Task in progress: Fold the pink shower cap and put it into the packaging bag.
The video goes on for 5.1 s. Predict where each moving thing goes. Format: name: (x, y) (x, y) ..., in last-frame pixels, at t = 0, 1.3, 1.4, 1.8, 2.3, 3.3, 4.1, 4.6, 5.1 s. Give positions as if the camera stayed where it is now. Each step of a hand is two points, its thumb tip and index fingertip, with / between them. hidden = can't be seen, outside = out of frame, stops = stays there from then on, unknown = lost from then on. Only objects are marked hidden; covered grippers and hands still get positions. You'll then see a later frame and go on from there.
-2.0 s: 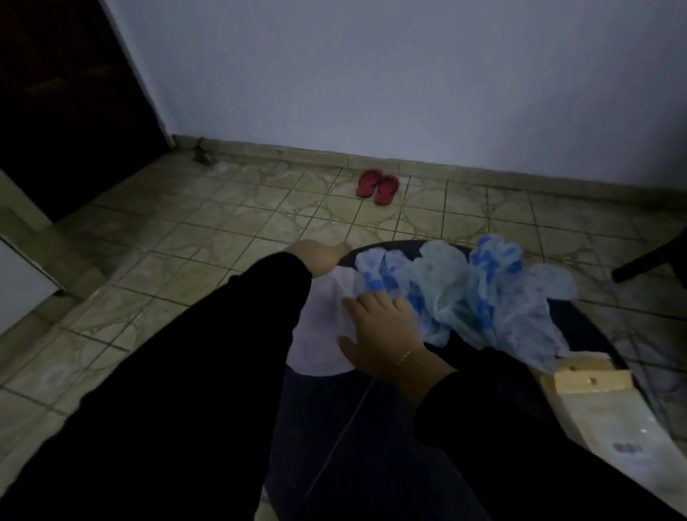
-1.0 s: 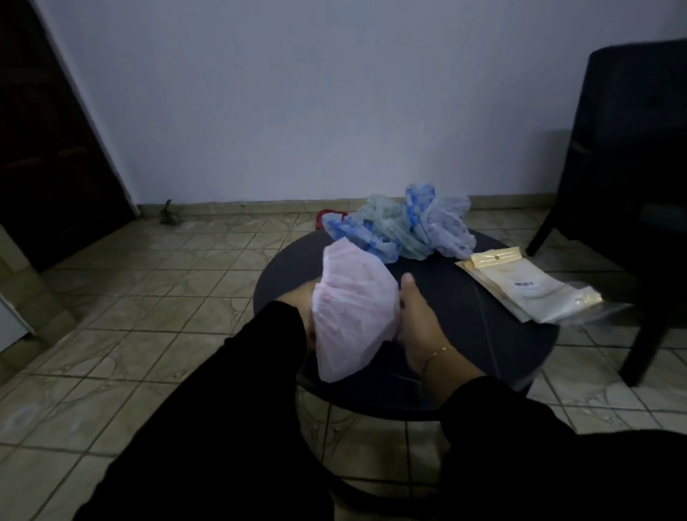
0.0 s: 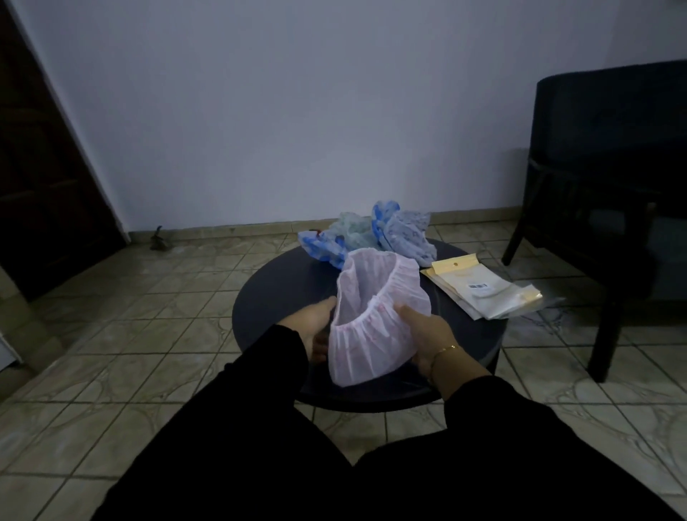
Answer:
pink shower cap: (376, 316) (347, 324) (349, 325) (352, 330) (356, 347) (371, 344) (365, 364) (366, 368) (358, 355)
left hand: (348, 294)/(356, 311) (317, 298)/(308, 315) (319, 299)/(320, 304) (303, 295)/(301, 308) (310, 314)/(325, 306) (322, 275)/(326, 292) (320, 290)/(315, 285) (349, 310)/(348, 292) (336, 304)/(309, 317)
right hand: (391, 303)/(402, 314) (398, 252)/(405, 283) (375, 250)/(383, 273) (396, 292)/(406, 304) (411, 286)/(413, 299) (400, 285)/(408, 309) (416, 301)/(424, 296) (374, 323)/(379, 307) (375, 299)/(381, 294)

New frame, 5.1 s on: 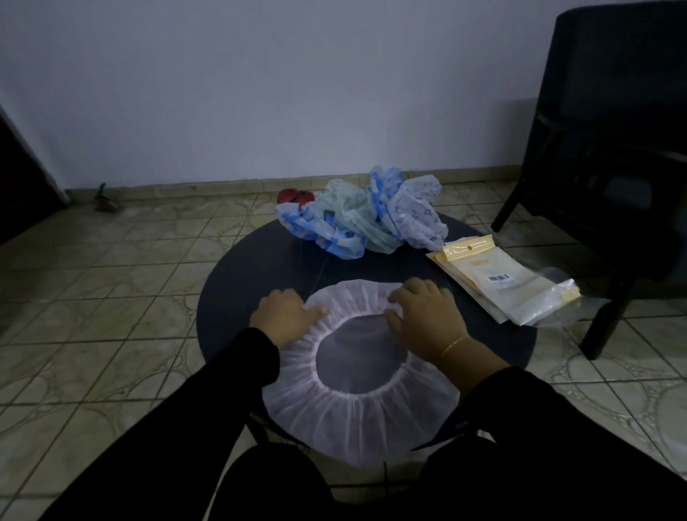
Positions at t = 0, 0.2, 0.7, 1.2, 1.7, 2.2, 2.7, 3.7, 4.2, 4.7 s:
pink shower cap: (361, 371) (365, 385) (367, 384) (361, 342) (355, 340) (355, 338) (351, 322) stops
left hand: (331, 306)/(296, 318) (338, 312)/(319, 308) (348, 298)/(349, 289) (338, 317)/(332, 301) (320, 320)/(315, 297) (278, 368)/(281, 349) (263, 329)/(247, 358) (356, 345)/(361, 312) (346, 349)/(331, 294) (335, 352)/(314, 292)
right hand: (383, 304)/(387, 294) (375, 322)/(371, 294) (381, 319)/(380, 292) (397, 308)/(419, 306) (404, 321)/(398, 297) (438, 355)/(415, 327) (425, 346)/(431, 344) (367, 328)/(367, 298) (364, 327)/(370, 294) (388, 324)/(390, 293)

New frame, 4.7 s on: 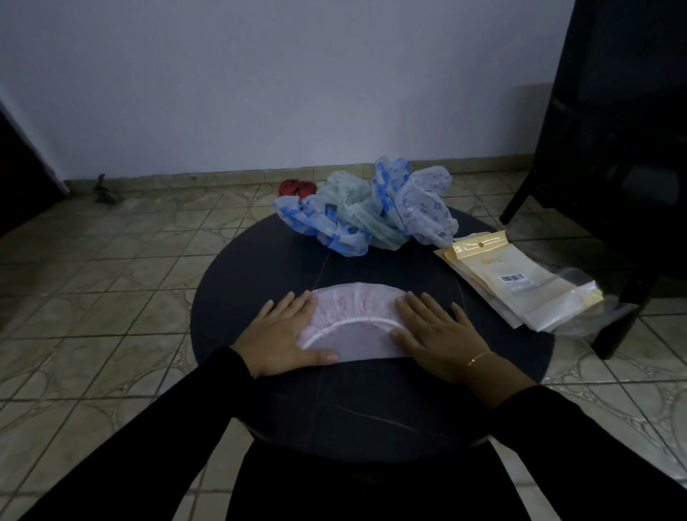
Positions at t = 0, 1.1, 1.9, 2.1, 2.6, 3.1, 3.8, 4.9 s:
pink shower cap: (354, 322) (362, 346) (358, 343) (356, 341) (355, 338) (357, 335) (353, 328) (353, 320)
left hand: (336, 358)/(315, 292) (358, 400)/(353, 333) (375, 425)/(376, 411) (375, 413)/(370, 412) (372, 394)/(360, 404) (373, 389)/(363, 376) (383, 402)/(384, 383) (360, 358)/(319, 370)
right hand: (393, 328)/(396, 294) (386, 364)/(374, 358) (395, 437)/(381, 402) (391, 437)/(381, 402) (396, 396)/(388, 377) (392, 379)/(402, 363) (400, 384)/(402, 376) (384, 355)/(409, 360)

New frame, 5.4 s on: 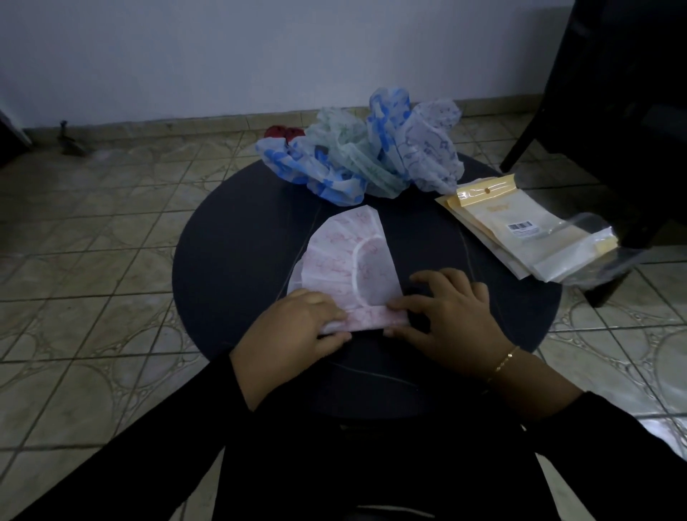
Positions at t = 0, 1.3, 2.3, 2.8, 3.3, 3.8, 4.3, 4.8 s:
pink shower cap: (348, 273) (357, 273) (368, 277) (373, 284) (374, 283) (375, 279) (371, 267) (353, 268)
left hand: (355, 333)/(351, 319) (350, 327)/(345, 300) (350, 294)/(355, 291) (357, 292)/(351, 297) (357, 286)/(352, 273) (365, 298)/(358, 273) (342, 254)/(342, 249) (339, 251)/(330, 231)
right hand: (387, 326)/(383, 297) (386, 315)/(387, 285) (391, 292)/(392, 275) (394, 300)/(401, 307) (391, 284)/(414, 282) (391, 304)/(394, 274) (392, 252)/(408, 260) (360, 248)/(368, 227)

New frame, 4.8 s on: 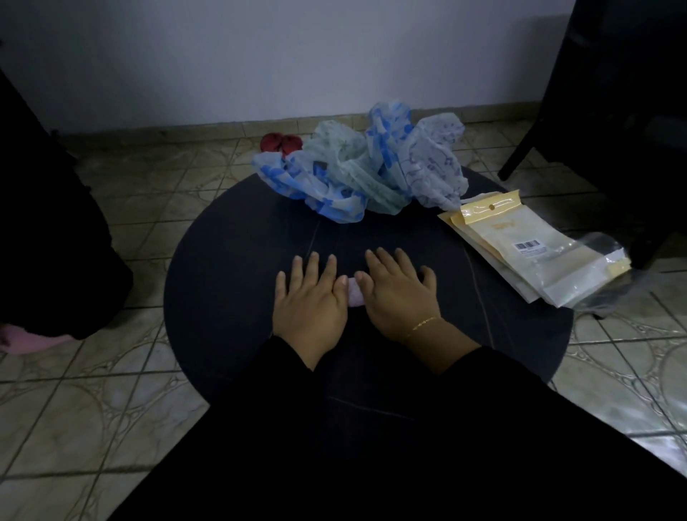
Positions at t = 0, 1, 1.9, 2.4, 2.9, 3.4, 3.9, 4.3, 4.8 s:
pink shower cap: (354, 291) (363, 302) (477, 259) (553, 253) (547, 250) (446, 273) (398, 273) (418, 283) (417, 282)
clear packaging bag with yellow header: (534, 248) (534, 248) (534, 248) (521, 230) (494, 254) (383, 294) (317, 288) (301, 281) (276, 288)
left hand: (339, 274)/(329, 251) (342, 282)/(301, 272) (469, 278)/(429, 235) (513, 264)/(520, 246) (474, 277)/(468, 283) (390, 325)/(382, 328) (376, 292)/(364, 280) (384, 310)/(341, 285) (360, 302)/(361, 276)
right hand: (361, 271)/(369, 247) (397, 295)/(392, 285) (465, 294)/(461, 306) (543, 283)/(537, 298) (530, 282)/(531, 296) (442, 301)/(443, 310) (400, 300)/(394, 306) (442, 293)/(443, 279) (453, 285)/(446, 274)

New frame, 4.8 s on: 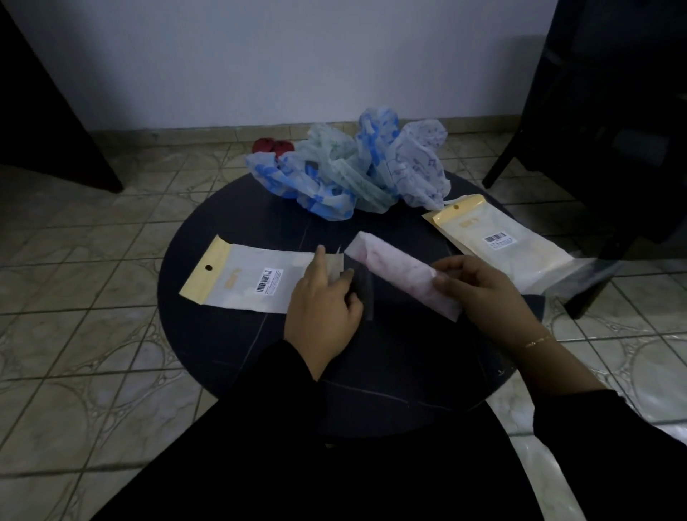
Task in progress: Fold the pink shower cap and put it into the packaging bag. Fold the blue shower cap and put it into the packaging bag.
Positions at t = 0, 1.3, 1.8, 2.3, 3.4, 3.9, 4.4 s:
pink shower cap: (401, 273) (347, 294) hidden hidden hidden hidden hidden
clear packaging bag with yellow header: (268, 279) (289, 280) (278, 279) (238, 245) (219, 217) stops
blue flower-patterned shower cap: (301, 186) (301, 186) (301, 186) (301, 186) (303, 214) (329, 255) (349, 272)
left hand: (349, 293)/(350, 269) (364, 305)/(356, 258) (360, 303)/(338, 247) (300, 268)/(298, 243) (244, 225)/(254, 223) (266, 241)/(274, 248) (315, 273)/(328, 276)
right hand: (434, 275)/(428, 265) (369, 273)/(359, 258) (343, 248)/(363, 249) (345, 247)/(353, 228) (364, 240)/(358, 255) (366, 273)/(368, 270) (368, 264)/(375, 278)

